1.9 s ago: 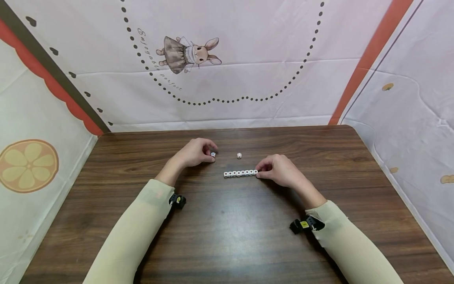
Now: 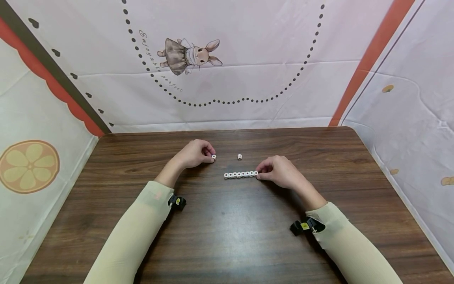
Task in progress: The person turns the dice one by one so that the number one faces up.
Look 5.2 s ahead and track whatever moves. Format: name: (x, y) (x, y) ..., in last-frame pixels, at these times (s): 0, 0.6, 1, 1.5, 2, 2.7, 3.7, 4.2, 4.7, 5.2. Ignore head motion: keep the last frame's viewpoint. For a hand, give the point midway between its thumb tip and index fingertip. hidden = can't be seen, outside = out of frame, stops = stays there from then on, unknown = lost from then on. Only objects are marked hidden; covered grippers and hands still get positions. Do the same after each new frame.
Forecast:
small white die: (214, 157) (214, 157) (213, 157) (213, 159) (214, 163) (218, 174) (222, 176) stops
left hand: (211, 158) (210, 158) (210, 158) (210, 160) (210, 165) (215, 176) (217, 179) (218, 179) (218, 178) (218, 161)

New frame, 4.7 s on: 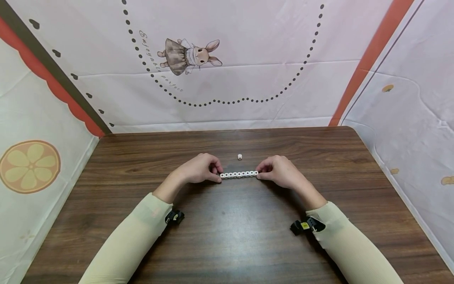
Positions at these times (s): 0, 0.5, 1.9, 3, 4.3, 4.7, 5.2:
small white die: (240, 156) (240, 156) (239, 156) (218, 156) (216, 157) stops
left hand: (218, 178) (218, 161) (237, 158) (214, 158) stops

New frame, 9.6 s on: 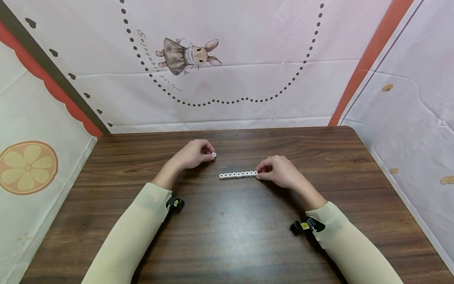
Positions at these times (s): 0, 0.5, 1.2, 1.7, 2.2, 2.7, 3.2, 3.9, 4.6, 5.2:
small white die: (214, 155) (213, 156) (211, 158) (211, 157) (212, 157) (211, 157) (211, 159) (210, 165) (213, 174) (216, 177)
left hand: (211, 156) (210, 157) (208, 158) (208, 159) (208, 159) (208, 159) (208, 160) (206, 167) (209, 176) (212, 179)

